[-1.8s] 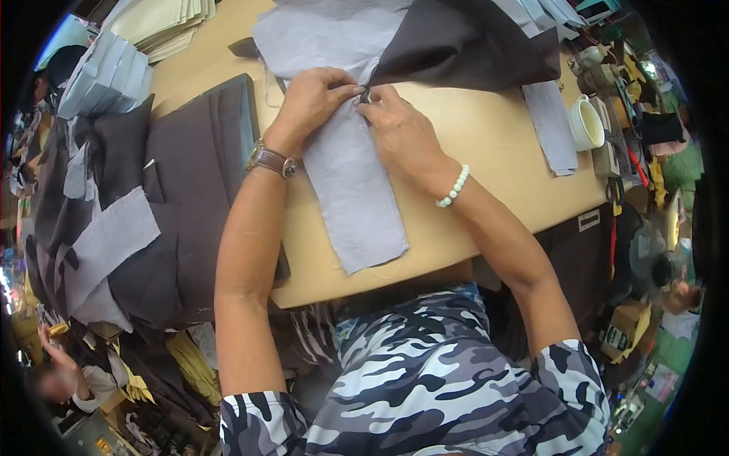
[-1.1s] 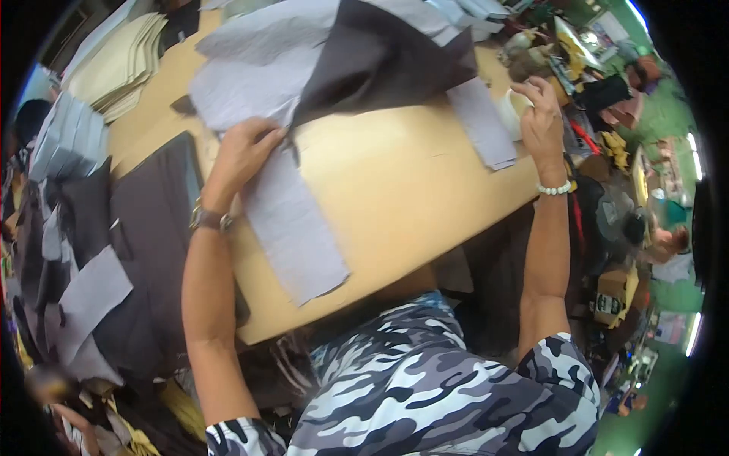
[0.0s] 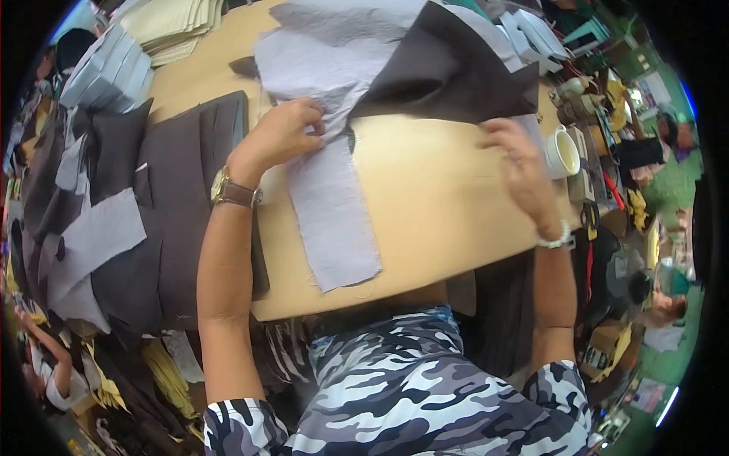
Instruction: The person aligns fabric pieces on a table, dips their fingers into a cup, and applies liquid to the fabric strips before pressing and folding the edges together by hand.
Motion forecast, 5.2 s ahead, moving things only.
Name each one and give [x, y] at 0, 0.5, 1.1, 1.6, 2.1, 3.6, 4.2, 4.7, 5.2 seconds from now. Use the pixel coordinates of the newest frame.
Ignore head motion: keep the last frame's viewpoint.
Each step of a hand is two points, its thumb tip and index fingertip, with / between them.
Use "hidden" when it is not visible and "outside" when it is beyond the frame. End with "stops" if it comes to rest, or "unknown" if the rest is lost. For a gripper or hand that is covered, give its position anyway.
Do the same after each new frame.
sewn lavender and dark brown fabric piece: [370, 80] [364, 90] [370, 96] [373, 101] [379, 98] [374, 99] [362, 106] stops
left hand: [318, 140]/[314, 132] [323, 145]/[317, 137] [327, 153]/[322, 144] [331, 160]/[326, 150] [330, 163]/[327, 153] [322, 158]/[318, 148] stops
right hand: [510, 164]/[484, 147] [376, 149]/[347, 147] [377, 163]/[351, 157] [396, 224]/[369, 218] [421, 265]/[395, 252] [441, 213]/[405, 208] [402, 271]/[373, 273] [401, 256]/[369, 252] [395, 241]/[365, 230]

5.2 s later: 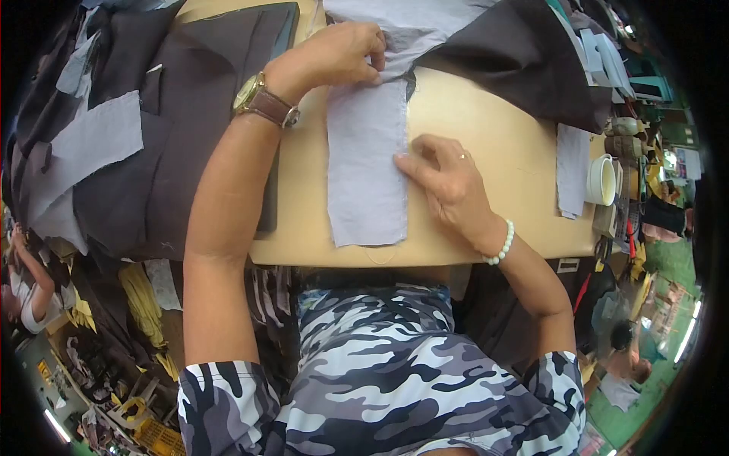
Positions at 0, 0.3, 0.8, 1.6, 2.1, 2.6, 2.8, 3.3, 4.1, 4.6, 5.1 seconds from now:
sewn lavender and dark brown fabric piece: [435, 43] [436, 43] [435, 44] [436, 45] [437, 44] [445, 37] [447, 31] [430, 29] [440, 27] stops
cardboard square with lump of yellow glue: hidden hidden hidden hidden hidden hidden [616, 134] [591, 102] [527, 197] [490, 189] [490, 189]
left hand: [374, 78]/[369, 69] [375, 78]/[374, 67] [377, 77]/[375, 68] [377, 77]/[373, 66] [379, 77]/[377, 67] [371, 77]/[372, 64] [375, 75]/[376, 68] [311, 25]/[310, 13] [473, 235]/[506, 168] [451, 219]/[465, 164] [454, 223]/[465, 162]
right hand: [427, 180]/[402, 160] [426, 261]/[403, 243] [420, 261]/[407, 234] [407, 227]/[402, 194] [404, 230]/[404, 195] [533, 183]/[551, 158] [548, 191]/[570, 176] [598, 106]/[617, 101] [507, 214]/[562, 181] [463, 235]/[495, 198] [470, 249]/[483, 221]

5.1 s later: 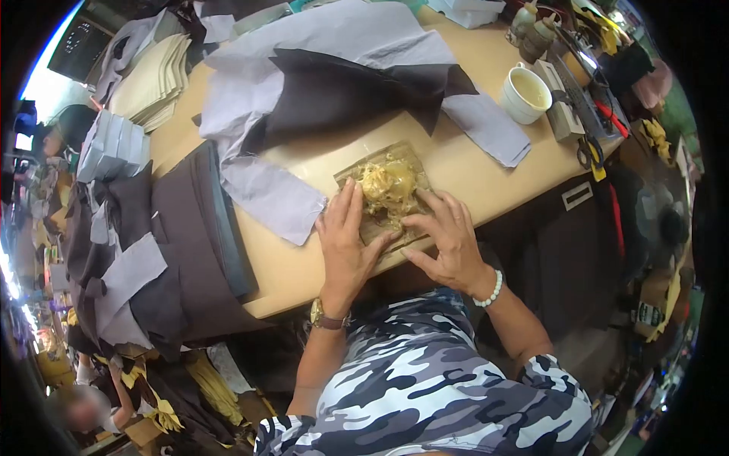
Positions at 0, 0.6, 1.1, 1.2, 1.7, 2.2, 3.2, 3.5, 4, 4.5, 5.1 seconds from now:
sewn lavender and dark brown fabric piece: [302, 91] [302, 91] [302, 91] [302, 91] [302, 91] [302, 91] [302, 91] [302, 91] [302, 91] [302, 91] [317, 90]
cardboard square with lump of yellow glue: [386, 192] [386, 191] [385, 192] [388, 191] [388, 190] [388, 187] [388, 193] [379, 188] [477, 25] [459, 35] [459, 35]
left hand: [390, 234]/[357, 185] [389, 233]/[357, 187] [387, 233]/[355, 187] [388, 231]/[357, 186] [388, 235]/[357, 186] [384, 236]/[356, 188] [390, 236]/[351, 186] [391, 244]/[331, 189] [375, 230]/[375, 224] [394, 226]/[392, 220] [399, 88]/[392, 77]
right hand: [408, 250]/[406, 220] [398, 228]/[416, 157] [413, 277]/[413, 225] [397, 322]/[385, 279] [438, 202]/[385, 207] [364, 234]/[372, 175] [408, 212]/[424, 158] [385, 196]/[370, 128] [476, 6]/outside [464, 72]/[471, 37] [456, 106]/[480, 70]

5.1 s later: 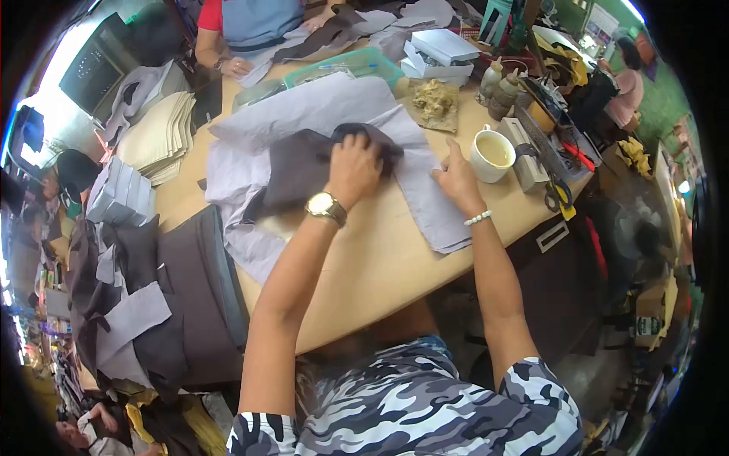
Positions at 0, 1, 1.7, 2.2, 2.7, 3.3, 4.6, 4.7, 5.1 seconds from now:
sewn lavender and dark brown fabric piece: [310, 165] [311, 176] [269, 82] [274, 88] [303, 140] [252, 58] [297, 160] [284, 153] [289, 148]
left hand: [379, 163]/[373, 153] [359, 133]/[371, 131] [95, 124]/[95, 122] [84, 246]/[85, 244] [51, 180]/[53, 179] [72, 64]/[78, 61] [258, 255]/[252, 229] [245, 252]/[239, 221] [307, 275]/[296, 248]
right hand: [431, 173]/[452, 137] [320, 198]/[339, 152] [373, 141]/[381, 136] [304, 204]/[276, 208] [507, 60]/[491, 41] outside [334, 189]/[351, 145] [286, 172]/[317, 154] [269, 169]/[306, 129]

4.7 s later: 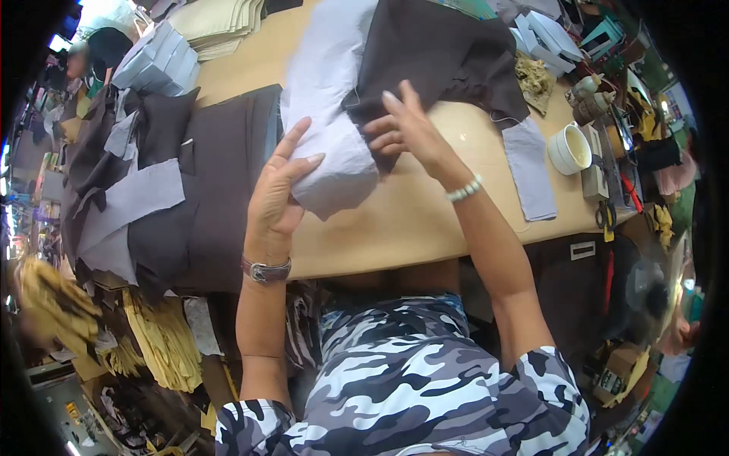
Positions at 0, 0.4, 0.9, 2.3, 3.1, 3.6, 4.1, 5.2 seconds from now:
sewn lavender and dark brown fabric piece: [370, 74] [371, 71] [371, 75] [381, 66] [359, 61] [357, 74] stops
left hand: [317, 161]/[311, 127] [363, 202]/[355, 171] [349, 153]/[349, 138] [353, 151]/[349, 84] [336, 140]/[339, 113] [334, 133]/[329, 107] [329, 121]/[326, 120] [328, 120]/[326, 119]
right hand: [384, 95]/[407, 89] [351, 85]/[398, 60] [346, 98]/[394, 60] [601, 175]/[594, 157] [349, 121]/[327, 82] [383, 131]/[352, 118] [367, 131]/[350, 119] [367, 129]/[349, 122]

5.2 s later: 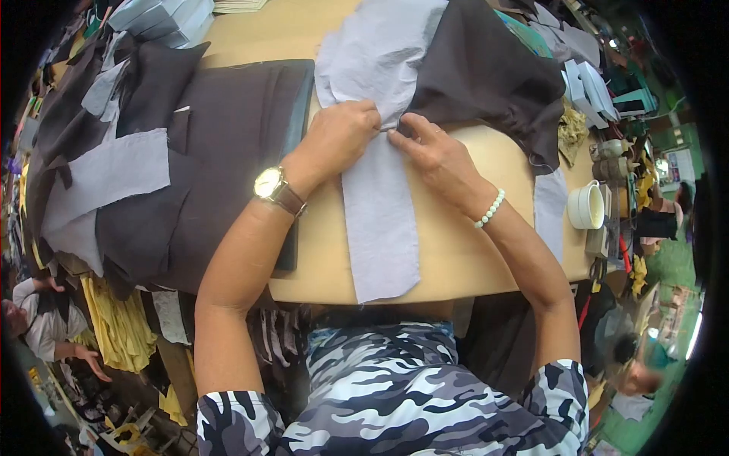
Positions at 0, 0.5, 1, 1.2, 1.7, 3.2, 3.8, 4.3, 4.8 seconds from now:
sewn lavender and dark brown fabric piece: [417, 87] [417, 91] [418, 92] [418, 94] [425, 95] [446, 85] [415, 87] [409, 85] [409, 85]
left hand: [374, 128]/[371, 125] [372, 129]/[371, 125] [373, 128]/[372, 125] [373, 129]/[371, 126] [374, 129]/[372, 124] [369, 146]/[368, 131] [370, 181]/[376, 124] unknown
right hand: [417, 150]/[400, 137] [415, 157]/[401, 141] [414, 153]/[404, 143] [412, 154]/[403, 144] [479, 158]/[464, 151] [603, 233]/[600, 226] [435, 167]/[407, 155] [411, 139]/[388, 132] [412, 159]/[391, 152]

